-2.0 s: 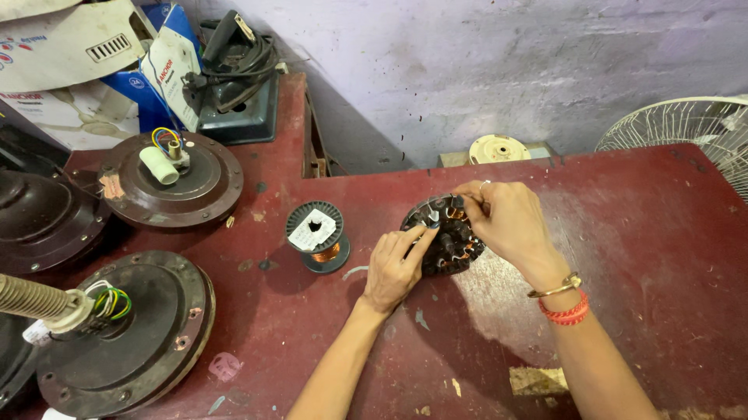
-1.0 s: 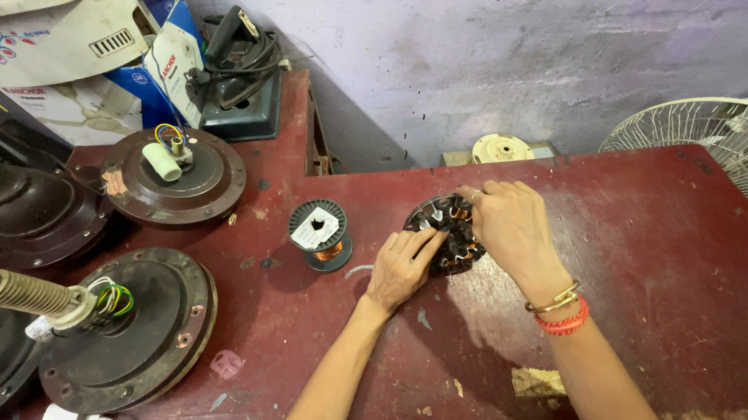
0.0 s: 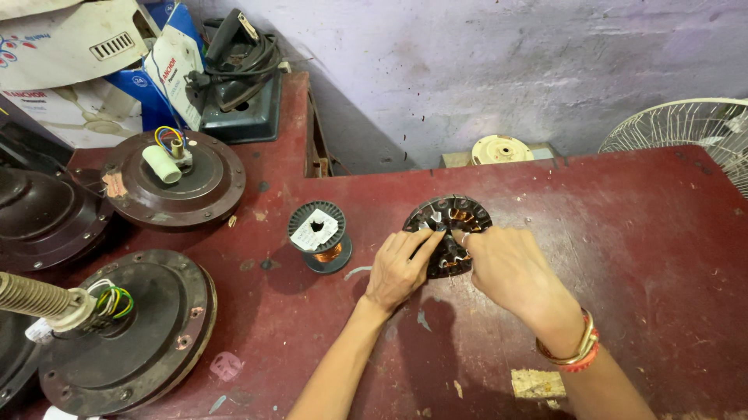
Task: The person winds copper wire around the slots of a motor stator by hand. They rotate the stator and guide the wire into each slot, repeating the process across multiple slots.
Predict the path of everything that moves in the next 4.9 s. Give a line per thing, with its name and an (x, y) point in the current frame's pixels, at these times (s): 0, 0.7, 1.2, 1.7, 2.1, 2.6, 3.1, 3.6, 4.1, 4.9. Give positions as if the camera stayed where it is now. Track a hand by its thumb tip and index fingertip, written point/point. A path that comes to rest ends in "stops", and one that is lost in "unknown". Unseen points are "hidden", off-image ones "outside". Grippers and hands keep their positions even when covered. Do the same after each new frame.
thin copper wire strand: (458, 238) (444, 248) (442, 232) (435, 237) (429, 238) (428, 230) (435, 229) (433, 233) (424, 238) (433, 226)
left hand: (425, 253)/(439, 230) (431, 252)/(439, 235) (428, 253)/(432, 240) (421, 250)/(427, 240) (418, 238)/(420, 235) (420, 247)/(425, 237) (425, 244)/(425, 237) (425, 247)/(426, 241) (423, 251)/(429, 238) (426, 246)/(432, 236)
right hand: (483, 254)/(458, 234) (457, 258)/(440, 251) (456, 233)/(443, 217) (445, 240)/(436, 227) (445, 236)/(439, 230) (443, 230)/(435, 221) (444, 230)/(439, 222) (437, 235)/(430, 224) (429, 244)/(421, 224) (438, 222)/(435, 238)

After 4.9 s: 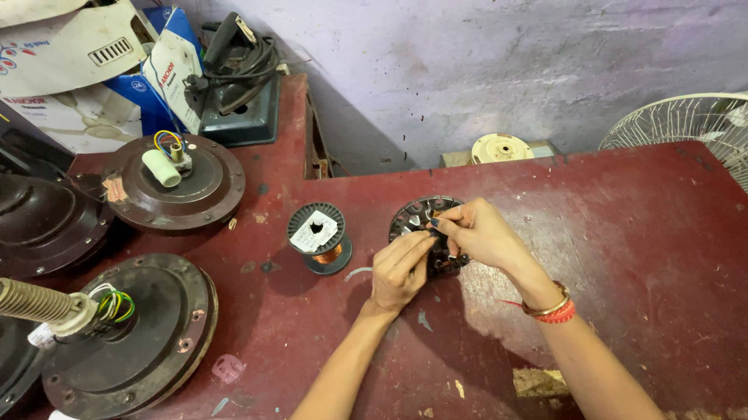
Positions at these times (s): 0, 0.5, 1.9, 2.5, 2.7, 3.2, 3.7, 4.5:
thin copper wire strand: (431, 226) (433, 230) (435, 233) (431, 240) stops
right hand: (437, 222)/(434, 238) (437, 219)/(438, 239) (442, 227)/(439, 237) (444, 245)/(441, 248) (441, 245)/(438, 248) (442, 239)/(440, 241) (444, 240)/(443, 243) (435, 239)/(437, 237)

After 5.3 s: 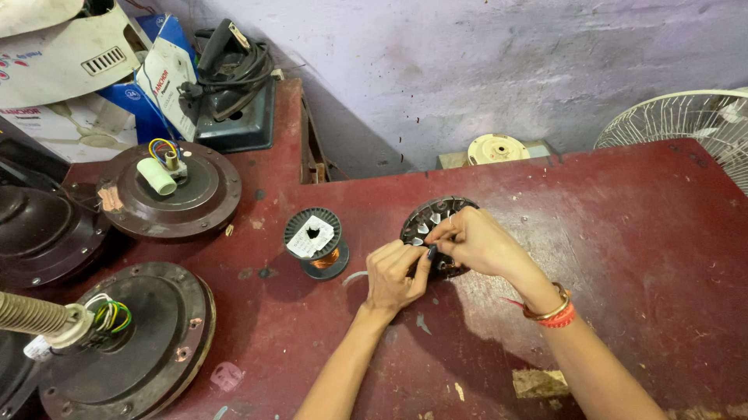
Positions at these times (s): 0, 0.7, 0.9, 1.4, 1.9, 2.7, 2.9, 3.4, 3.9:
thin copper wire strand: (429, 246) (437, 242) (443, 239) (443, 241) (464, 230) (477, 211) (478, 213) (480, 213) (446, 212)
left hand: (429, 250)/(424, 253) (428, 250)/(422, 254) (426, 251)/(421, 254) (416, 241)/(413, 243) (416, 240)/(408, 252) (410, 245)/(399, 263) stops
right hand: (440, 246)/(430, 240) (452, 237)/(447, 239) (454, 233)/(453, 230) (467, 242)/(462, 239) (487, 225)/(480, 219) (504, 205)/(500, 199) (505, 208)/(503, 203) (507, 210)/(505, 201) (459, 215)/(452, 207)

